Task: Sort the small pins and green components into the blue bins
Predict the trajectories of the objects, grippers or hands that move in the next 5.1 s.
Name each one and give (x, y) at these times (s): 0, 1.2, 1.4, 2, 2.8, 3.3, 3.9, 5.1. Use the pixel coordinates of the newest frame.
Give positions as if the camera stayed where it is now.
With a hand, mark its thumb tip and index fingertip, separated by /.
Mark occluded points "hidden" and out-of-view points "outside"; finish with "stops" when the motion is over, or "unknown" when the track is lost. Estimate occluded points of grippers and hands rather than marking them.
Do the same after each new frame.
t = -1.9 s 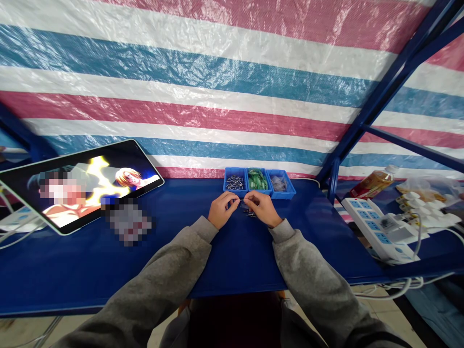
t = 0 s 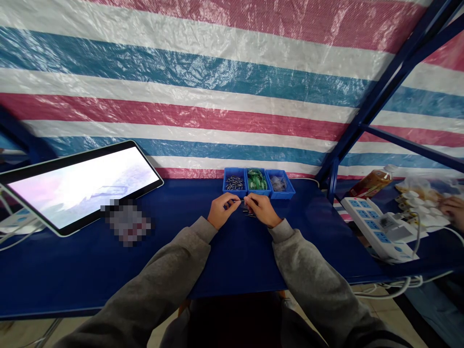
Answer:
right hand: (244, 198)/(246, 207) (248, 194)/(247, 197) (246, 196)/(245, 198) (243, 198)/(244, 205) (248, 193)/(246, 202) (245, 199)/(242, 197) (243, 200)/(244, 204) (245, 197)/(247, 204)

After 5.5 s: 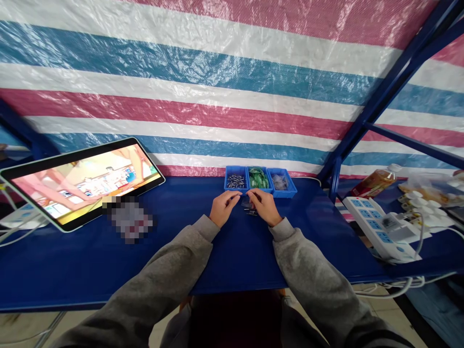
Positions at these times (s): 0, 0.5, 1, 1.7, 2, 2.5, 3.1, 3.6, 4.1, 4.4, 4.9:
small clear plastic bag: (247, 204) (247, 204) (247, 204) (247, 204) (247, 204) (247, 204) (240, 198) stops
small metal pin: (244, 194) (245, 196) (241, 197) (235, 192) (236, 177) hidden hidden hidden hidden hidden hidden
left hand: (240, 197)/(242, 196) (241, 199)/(244, 198) (237, 195)/(241, 191) (237, 187)/(233, 201) (236, 175)/(237, 178) (245, 206)/(246, 207) (236, 198)/(237, 200) (239, 200)/(239, 203) stops
right hand: (248, 193)/(246, 197) (250, 192)/(247, 196) (244, 199)/(244, 199) (250, 192)/(249, 201) (250, 195)/(250, 201) (250, 197)/(250, 201) (243, 200)/(242, 198) (242, 200)/(243, 202) (243, 199)/(243, 202) (243, 200)/(243, 202) (247, 199)/(241, 195)

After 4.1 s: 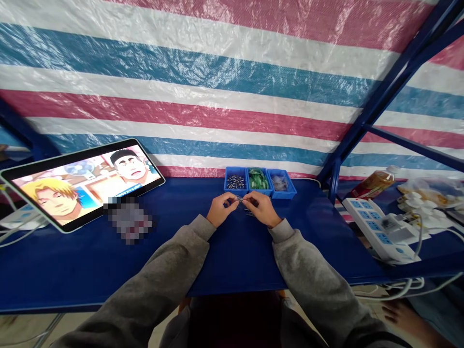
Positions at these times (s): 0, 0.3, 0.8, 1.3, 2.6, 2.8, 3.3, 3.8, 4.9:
small clear plastic bag: (241, 200) (241, 200) (242, 201) (242, 201) (240, 198) (241, 200) (281, 179) hidden hidden
right hand: (242, 201)/(243, 203) (243, 201)/(243, 203) (247, 200)/(241, 196) (245, 198)/(245, 201) (249, 197)/(243, 192) (246, 200)/(242, 199) (283, 179)/(284, 177) (258, 198)/(256, 198) (246, 204)/(245, 204)

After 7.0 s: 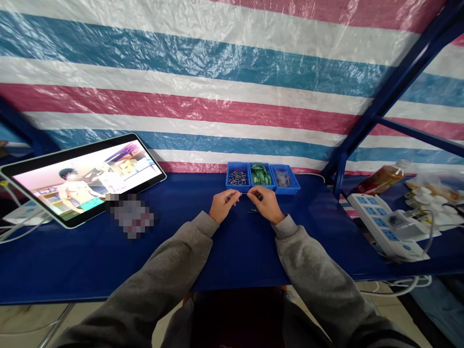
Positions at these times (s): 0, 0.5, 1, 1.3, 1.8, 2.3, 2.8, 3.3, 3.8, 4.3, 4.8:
left hand: (240, 194)/(241, 198) (240, 194)/(240, 199) (239, 193)/(239, 200) (239, 194)/(240, 193) (241, 196)/(240, 196) (242, 192)/(242, 189) (243, 192)/(241, 190) (244, 194)/(244, 194) (240, 185)/(240, 184) (242, 201)/(246, 200) (239, 200)/(242, 202)
right hand: (248, 193)/(248, 197) (249, 191)/(249, 198) (249, 193)/(248, 195) (250, 192)/(249, 195) (250, 191)/(250, 196) (248, 192)/(248, 198) (247, 192)/(247, 199) (250, 190)/(247, 189) (253, 188)/(249, 190) (253, 213)/(256, 210) (251, 204)/(252, 205)

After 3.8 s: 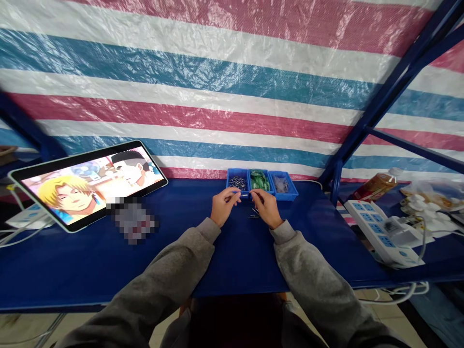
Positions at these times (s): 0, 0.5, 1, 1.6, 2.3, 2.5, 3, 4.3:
bunch of small metal pins: (254, 215) (255, 216) (252, 209) (251, 205) (252, 207) stops
left hand: (240, 190)/(240, 190) (242, 206)/(246, 204) (239, 205)/(242, 207) (241, 200)/(243, 197) (243, 199)/(244, 200) (242, 198)/(243, 201) (242, 198)/(242, 203) (239, 194)/(242, 196)
right hand: (252, 193)/(249, 195) (253, 218)/(255, 215) (251, 209)/(252, 210) (248, 199)/(247, 202) (248, 199)/(247, 198) (248, 199)/(247, 199) (248, 198)/(249, 201) (251, 193)/(250, 200)

